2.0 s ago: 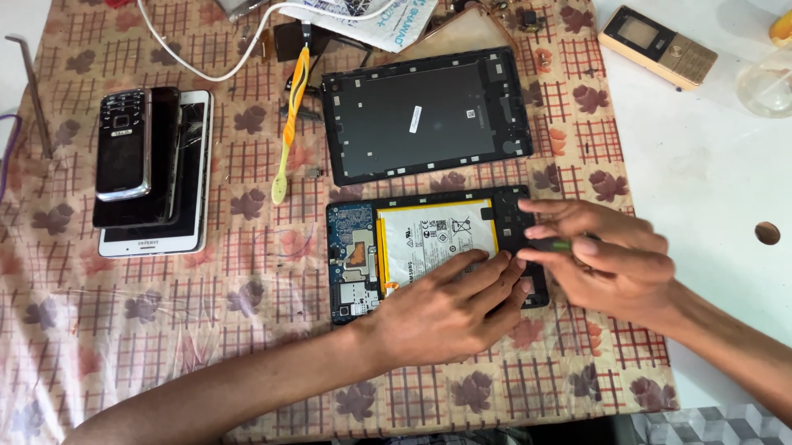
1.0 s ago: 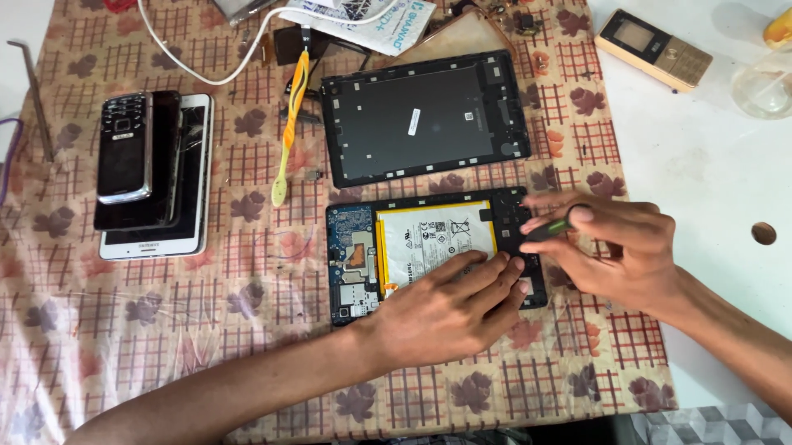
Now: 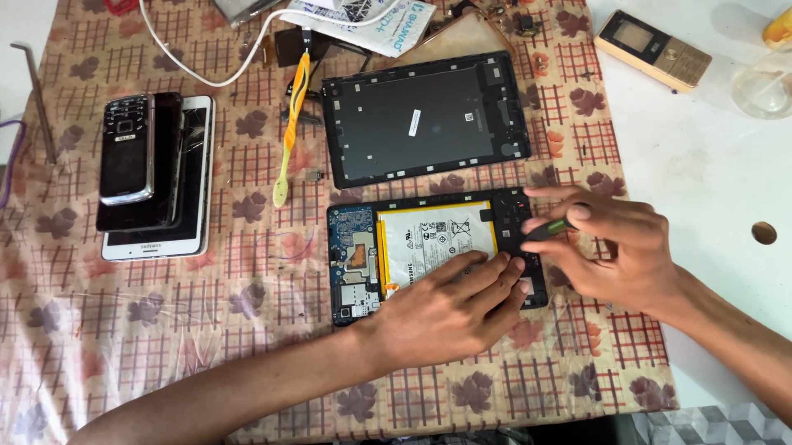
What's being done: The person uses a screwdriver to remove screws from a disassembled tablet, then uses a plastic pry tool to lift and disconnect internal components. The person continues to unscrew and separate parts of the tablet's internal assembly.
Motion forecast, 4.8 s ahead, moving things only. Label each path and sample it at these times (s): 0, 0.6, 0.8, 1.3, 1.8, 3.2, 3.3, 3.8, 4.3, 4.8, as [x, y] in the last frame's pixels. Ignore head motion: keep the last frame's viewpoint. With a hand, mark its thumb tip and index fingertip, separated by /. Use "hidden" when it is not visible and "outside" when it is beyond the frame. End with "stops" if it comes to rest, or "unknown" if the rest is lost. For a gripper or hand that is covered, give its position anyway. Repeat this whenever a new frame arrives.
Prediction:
green and black precision screwdriver: [553, 227] [548, 219] [551, 215] [615, 193] [594, 186] [382, 101] [383, 100] [380, 101] [474, 112] [545, 162]
left hand: [497, 297]/[510, 289] [497, 295]/[512, 287] [494, 295]/[512, 287] [485, 296]/[512, 286] [484, 296]/[509, 286] [495, 308]/[504, 296] [494, 309]/[506, 295] [491, 310]/[500, 302] [499, 294]/[490, 282] [485, 253]/[490, 212]
right hand: [531, 246]/[564, 204] [531, 244]/[557, 198] [533, 241]/[563, 190] [581, 208]/[679, 163] [563, 211]/[642, 156] [372, 133]/[384, 43] [373, 133]/[388, 41] [370, 134]/[385, 43] [456, 144]/[514, 36] [529, 187]/[592, 93]

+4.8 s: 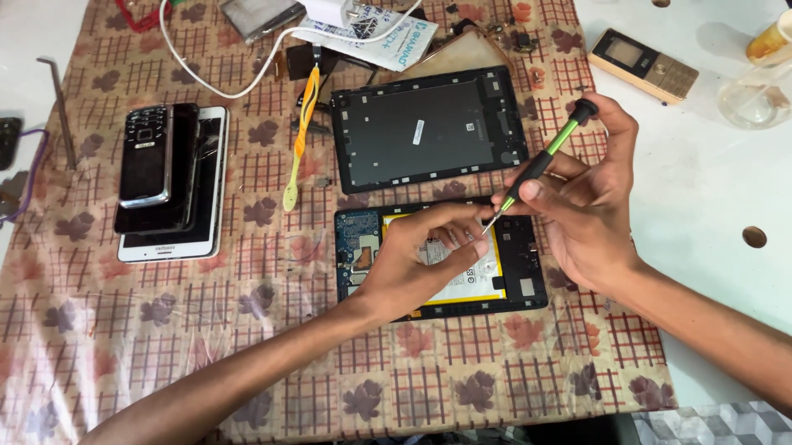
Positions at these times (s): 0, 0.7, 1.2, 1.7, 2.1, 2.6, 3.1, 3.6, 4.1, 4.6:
green and black precision screwdriver: [541, 163] [543, 163] [554, 170] [564, 173] [559, 186] [561, 191] [563, 182] [564, 175] stops
left hand: [485, 252]/[489, 212] [483, 255]/[484, 239] [481, 251]/[483, 236] [476, 252]/[482, 240] [476, 254]/[481, 238] [473, 253]/[478, 238] [474, 253]/[477, 225] [473, 249]/[480, 229] [476, 249]/[480, 234] [473, 247]/[477, 237]
right hand: [526, 187]/[584, 99] [523, 190]/[585, 104] [525, 198]/[607, 124] [534, 200]/[622, 132] [531, 210]/[618, 143] [533, 211]/[626, 149] [535, 202]/[625, 148] [537, 193]/[627, 137] stops

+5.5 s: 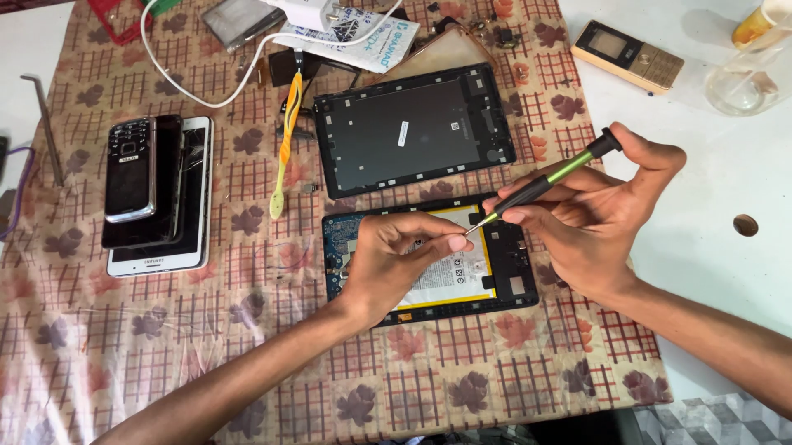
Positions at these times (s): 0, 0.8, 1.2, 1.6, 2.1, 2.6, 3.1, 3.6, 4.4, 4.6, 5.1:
green and black precision screwdriver: [546, 182] [548, 184] [543, 186] [532, 176] [575, 194] [573, 202] [564, 248] [559, 254] [551, 289] [556, 291] [561, 274]
left hand: [456, 247]/[461, 237] [456, 249]/[462, 240] [459, 252]/[462, 240] [456, 246]/[456, 240] [503, 322]/[506, 300] [484, 315]/[512, 309] [468, 312]/[497, 311] [469, 307]/[493, 308] [479, 316]/[496, 316] [477, 315]/[493, 315] [490, 311]/[495, 287]
right hand: [518, 205]/[604, 147] [521, 204]/[608, 150] [518, 203]/[601, 149] [514, 200]/[578, 117] [564, 213]/[616, 141] [566, 225]/[610, 158] [561, 277]/[593, 207] [555, 282]/[573, 215] [551, 319]/[573, 275] [547, 320]/[569, 281] [541, 313]/[574, 240]

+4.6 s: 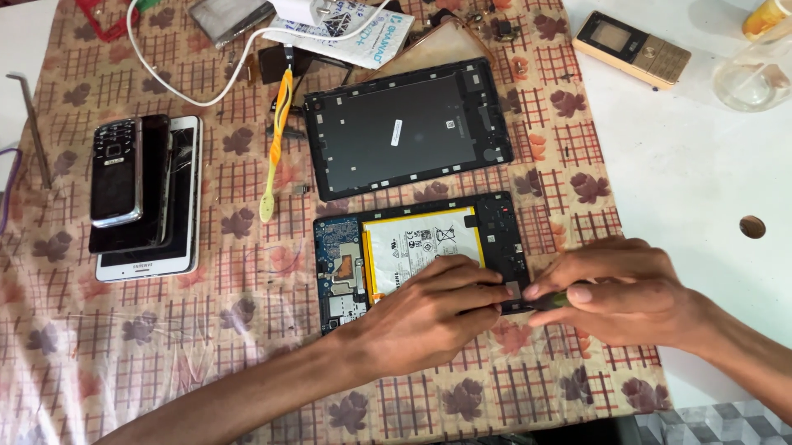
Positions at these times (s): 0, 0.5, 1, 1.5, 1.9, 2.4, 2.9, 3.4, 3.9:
green and black precision screwdriver: [553, 299] [558, 282] [543, 305] [543, 293] [553, 296] [544, 295] [553, 298] [543, 297] [555, 287]
left hand: [473, 321]/[489, 321] [486, 317]/[491, 292] [493, 321]/[494, 298] stops
right hand: [544, 327]/[565, 292] [538, 321]/[571, 250] [548, 327]/[576, 307] [539, 311]/[547, 275] [540, 321]/[559, 290] [543, 319]/[548, 279] [532, 323]/[553, 291] [544, 323]/[564, 293] [530, 316]/[559, 252]

